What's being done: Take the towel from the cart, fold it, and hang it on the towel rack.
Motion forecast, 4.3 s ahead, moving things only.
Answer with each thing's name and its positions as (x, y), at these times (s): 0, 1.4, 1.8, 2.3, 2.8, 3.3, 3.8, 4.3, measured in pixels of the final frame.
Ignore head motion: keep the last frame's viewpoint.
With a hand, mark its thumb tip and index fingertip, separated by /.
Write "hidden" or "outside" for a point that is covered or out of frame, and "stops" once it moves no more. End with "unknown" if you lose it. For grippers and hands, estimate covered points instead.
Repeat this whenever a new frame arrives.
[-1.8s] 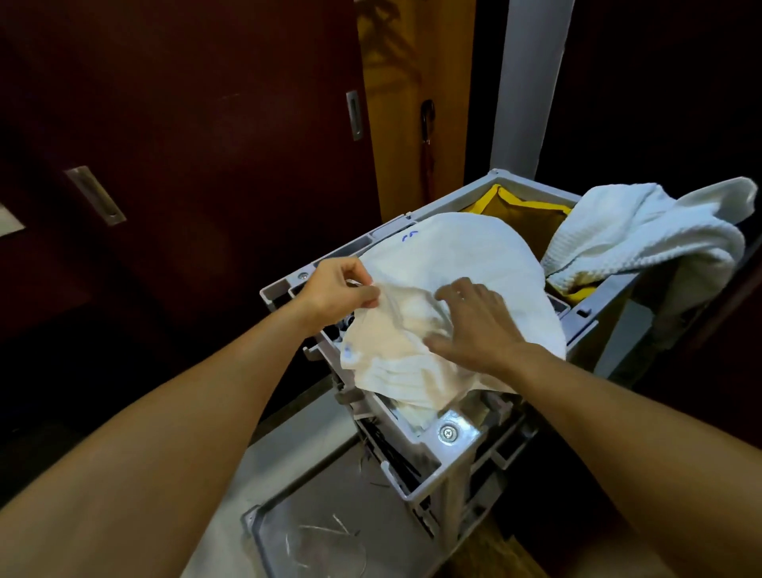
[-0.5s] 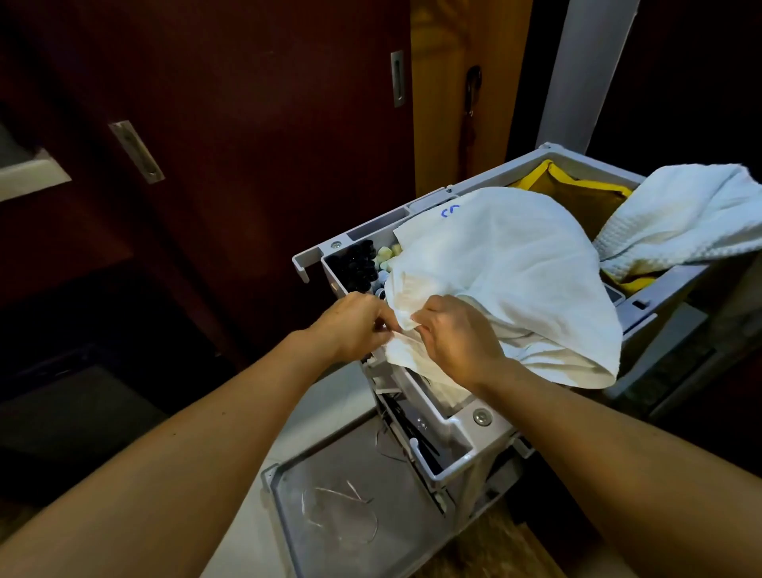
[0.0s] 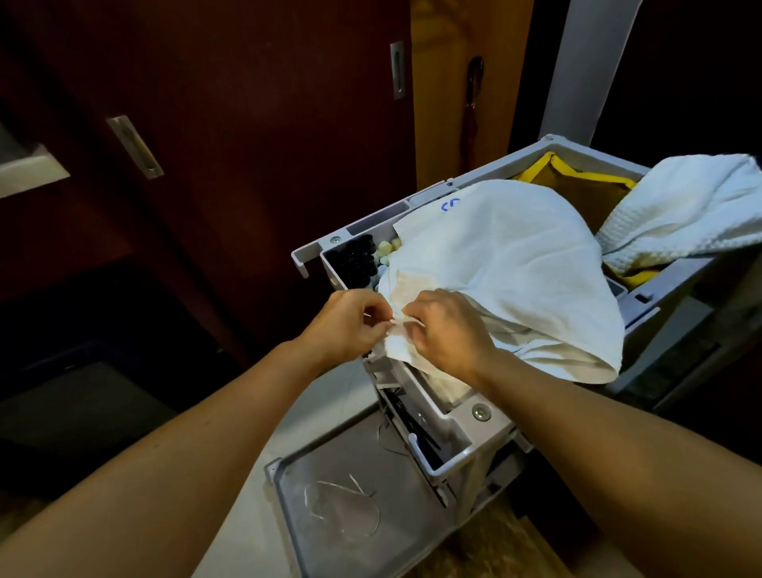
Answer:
white towel with blue logo: (500, 280) (506, 285) (506, 276) (503, 275) (484, 279) (492, 276) (474, 253) (503, 172)
left hand: (387, 327)/(391, 318) (396, 313)/(394, 319) (393, 287)/(401, 288) (436, 295)/(440, 270) (403, 201)/(406, 194) (396, 197)/(387, 192) (389, 153)/(392, 141) outside
right hand: (410, 323)/(407, 320) (437, 299)/(444, 311) (460, 260)/(462, 266) (436, 296)/(428, 284) (501, 291)/(499, 247) (588, 311)/(588, 277) (601, 242)/(624, 217) (688, 67)/(682, 21)

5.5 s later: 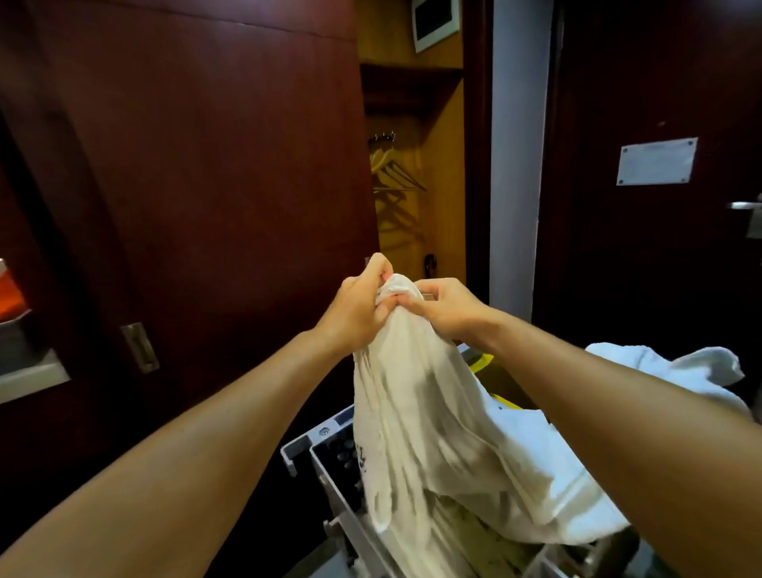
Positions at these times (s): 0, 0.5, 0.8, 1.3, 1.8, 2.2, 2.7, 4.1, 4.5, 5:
white towel with blue logo: (446, 423) (462, 432) (484, 442) (501, 446) (494, 442) (495, 445) (505, 440) (498, 450) (493, 449) (506, 454)
left hand: (397, 295)/(389, 284) (401, 393)/(396, 358) (391, 458)/(389, 432) (457, 441)/(480, 404) (423, 476)/(407, 499) (456, 536)/(416, 495) (384, 457)/(380, 448) (374, 437)/(359, 451) (370, 462)/(367, 464) (462, 532)/(445, 514)
right hand: (396, 294)/(394, 305) (460, 286)/(453, 296) (500, 313)/(486, 309) (516, 331)/(503, 320) (540, 332)/(528, 326) (542, 338)/(529, 329) (564, 346)/(551, 339) (563, 334)/(562, 335) (574, 340)/(576, 338) (556, 340)/(560, 337)

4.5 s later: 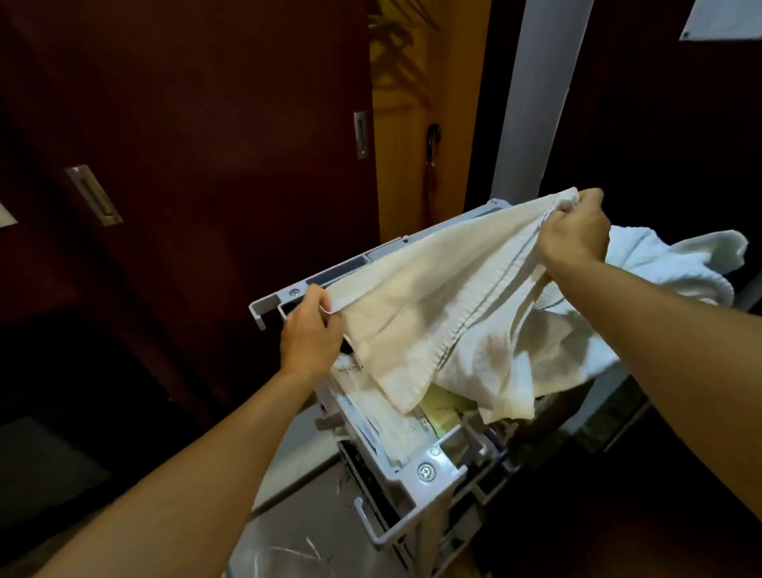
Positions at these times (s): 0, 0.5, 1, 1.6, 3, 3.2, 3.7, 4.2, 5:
white towel with blue logo: (458, 312) (471, 318) (479, 316) (471, 319) (460, 204) (454, 170) (442, 160) (409, 157) (422, 23)
left hand: (331, 318)/(325, 317) (416, 383)/(402, 368) (395, 385)/(382, 351) (356, 366)/(343, 334) outside outside outside outside outside
right hand: (573, 203)/(576, 204) (553, 202)/(558, 201) (557, 203)/(562, 199) (567, 217)/(570, 212) outside outside outside outside outside

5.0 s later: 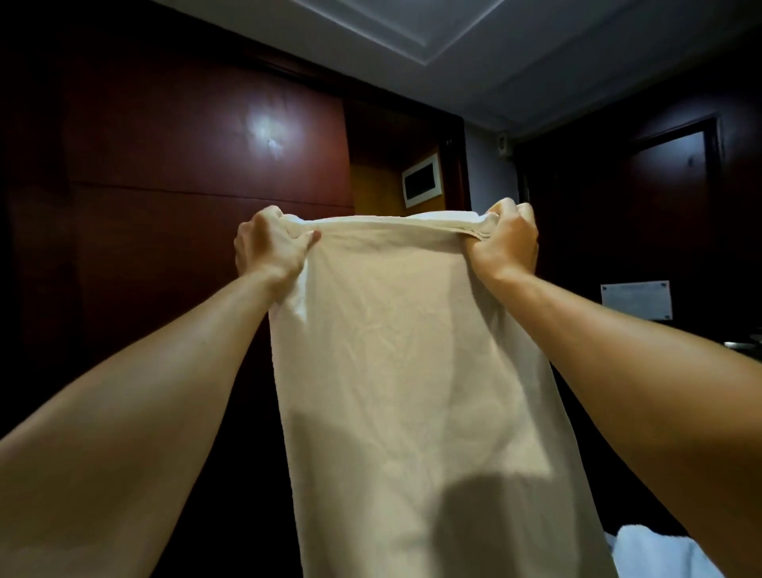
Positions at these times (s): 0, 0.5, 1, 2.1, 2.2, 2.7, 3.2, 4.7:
white towel with blue logo: (423, 417) (392, 372) (391, 460) outside outside outside outside outside
left hand: (317, 227)/(289, 228) (312, 188)/(264, 200) (289, 262)/(257, 279) outside outside outside outside outside
right hand: (482, 218)/(486, 222) (465, 208)/(480, 206) (494, 268)/(501, 268) outside outside outside outside outside

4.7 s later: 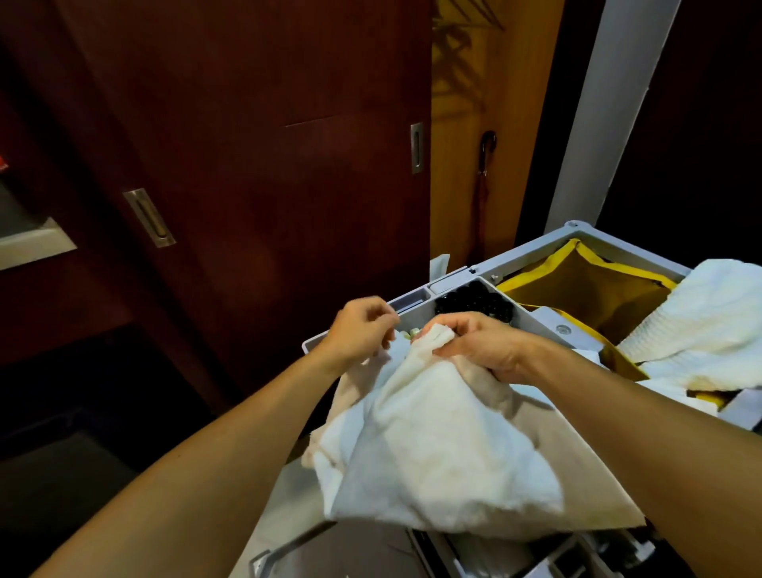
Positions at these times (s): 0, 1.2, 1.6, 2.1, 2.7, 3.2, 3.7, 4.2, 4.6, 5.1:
white towel with blue logo: (458, 447) (475, 436) (473, 431) (479, 433) (487, 427) (480, 423) (477, 430) (458, 459) (443, 440) (432, 437)
left hand: (394, 318)/(397, 325) (445, 337)/(450, 348) (412, 339)/(418, 349) (395, 423)/(413, 412) (424, 357)/(413, 359) (435, 345)/(419, 358) (442, 340)/(442, 343) (327, 345)/(336, 363) (372, 353)/(384, 361) (364, 328)/(375, 336)
right hand: (428, 355)/(413, 344) (450, 324)/(446, 337) (474, 295)/(462, 309) (488, 303)/(471, 302) (518, 273)/(498, 288) (517, 276)/(506, 298) (458, 297)/(458, 304) (410, 373)/(399, 380) (391, 320)/(386, 323) (373, 333)/(370, 330)

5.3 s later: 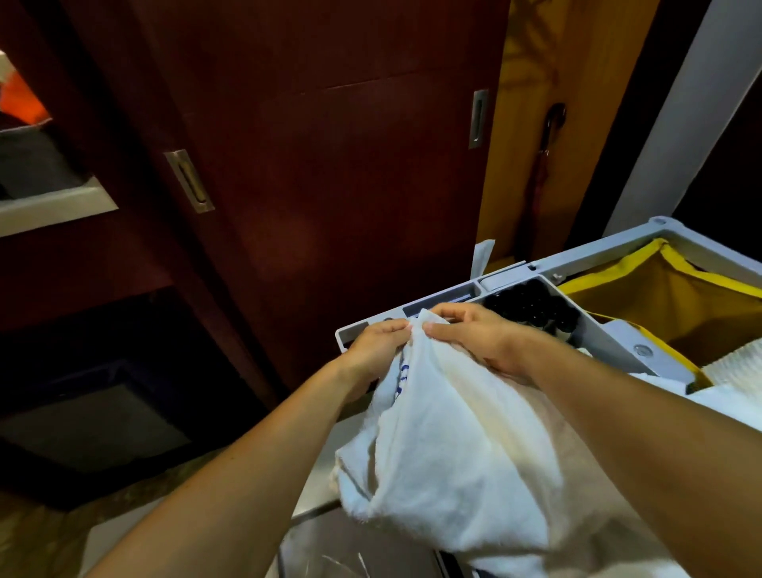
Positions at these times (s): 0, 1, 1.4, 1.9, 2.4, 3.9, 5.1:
white towel with blue logo: (476, 459) (562, 447) (611, 442) (625, 443) (635, 414) (571, 421) outside
left hand: (412, 330)/(426, 334) (544, 247)/(526, 267) (601, 235)/(620, 219) (617, 210)/(657, 208) (405, 337)/(390, 340) (384, 298)/(391, 301) outside
right hand: (421, 329)/(414, 329) (552, 253)/(553, 256) (682, 244)/(663, 242) (709, 207)/(697, 204) outside/(760, 194) (687, 299)/(688, 289) outside

